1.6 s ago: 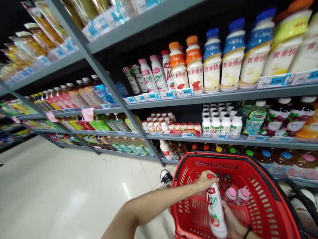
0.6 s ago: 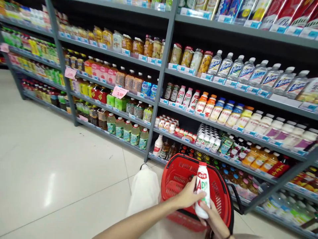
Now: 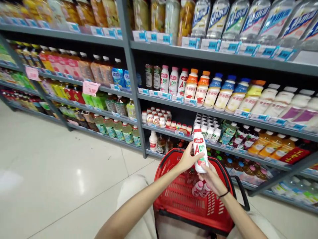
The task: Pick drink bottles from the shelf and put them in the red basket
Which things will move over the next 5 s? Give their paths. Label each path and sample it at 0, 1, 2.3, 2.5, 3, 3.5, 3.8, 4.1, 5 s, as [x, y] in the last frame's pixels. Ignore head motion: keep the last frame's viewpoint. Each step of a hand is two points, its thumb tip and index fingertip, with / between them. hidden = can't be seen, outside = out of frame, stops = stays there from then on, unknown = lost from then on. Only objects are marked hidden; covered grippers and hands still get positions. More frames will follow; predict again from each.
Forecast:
left hand: [204, 154]/[199, 144] [198, 152]/[198, 145] [200, 158]/[198, 146] [200, 157]/[198, 147] [198, 153]/[198, 147] [199, 157]/[196, 147] [199, 157]/[197, 147] [199, 158]/[196, 147] [197, 154]/[195, 148]
right hand: [201, 164]/[198, 161] [197, 163]/[195, 165] [199, 162]/[196, 166] [198, 162]/[196, 166] [196, 164]/[195, 163] [205, 158]/[196, 165] [208, 159]/[195, 165] [208, 158]/[196, 166] [204, 160]/[195, 165]

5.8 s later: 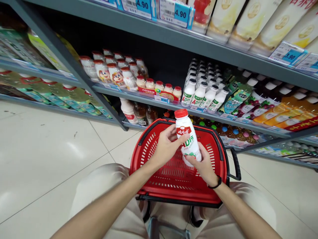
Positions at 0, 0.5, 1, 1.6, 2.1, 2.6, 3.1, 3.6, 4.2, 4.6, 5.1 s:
white AD strawberry drink bottle with red cap: [187, 137] [176, 137] [175, 139] [174, 141] [170, 141] [170, 141] [168, 144] [170, 143] [169, 144] [170, 141] [171, 142]
left hand: [191, 136]/[186, 127] [172, 116]/[178, 118] [169, 116]/[171, 118] [169, 116]/[169, 119] [164, 118]/[164, 121] [162, 116]/[166, 117] [159, 120]/[161, 122] [158, 115]/[164, 118] [152, 111]/[162, 118] [146, 107]/[164, 116] [146, 108]/[164, 117]
right hand: [184, 156]/[189, 145] [183, 160]/[187, 146] [181, 163]/[189, 146] [183, 161]/[187, 147] [192, 152]/[178, 156] [185, 162]/[187, 147] [189, 158]/[178, 157] [184, 163]/[187, 147] [189, 156]/[179, 162] [182, 165]/[186, 147] [181, 166]/[191, 147]

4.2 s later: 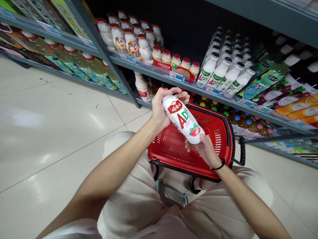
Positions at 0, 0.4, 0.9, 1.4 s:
left hand: [169, 83]/[178, 92] [165, 78]/[180, 90] [164, 79]/[181, 92] [190, 102]/[187, 109]
right hand: [200, 134]/[189, 137] [192, 140]/[197, 126] [190, 142]/[202, 126] [189, 139]/[197, 126]

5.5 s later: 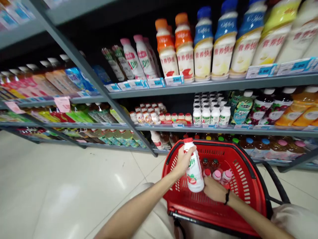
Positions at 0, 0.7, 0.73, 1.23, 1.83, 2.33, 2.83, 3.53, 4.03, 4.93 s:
left hand: [196, 142]/[192, 147] [196, 145]/[193, 148] [196, 145]/[193, 147] [200, 149]/[196, 147] [200, 151]/[195, 151] [201, 151]/[196, 151] [201, 151]/[196, 151] [201, 151]/[197, 152] [201, 151]/[197, 153] [201, 152]/[196, 147]

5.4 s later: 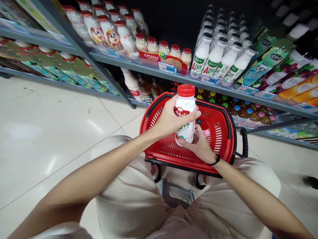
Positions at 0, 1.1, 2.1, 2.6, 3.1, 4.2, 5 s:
white AD strawberry drink bottle with red cap: [185, 116] [196, 110] [190, 109] [187, 108] [185, 107] [182, 111] [180, 111]
left hand: [205, 116]/[194, 104] [196, 113]/[195, 91] [184, 92]/[184, 96] [177, 85]/[182, 88] [175, 83]/[178, 88] [172, 83]/[175, 89] [171, 83]/[173, 89]
right hand: [178, 142]/[188, 130] [207, 125]/[194, 134] [201, 124]/[198, 123] [204, 123]/[195, 127] [196, 131]/[194, 122] [193, 133]/[194, 128] [192, 132]/[192, 131]

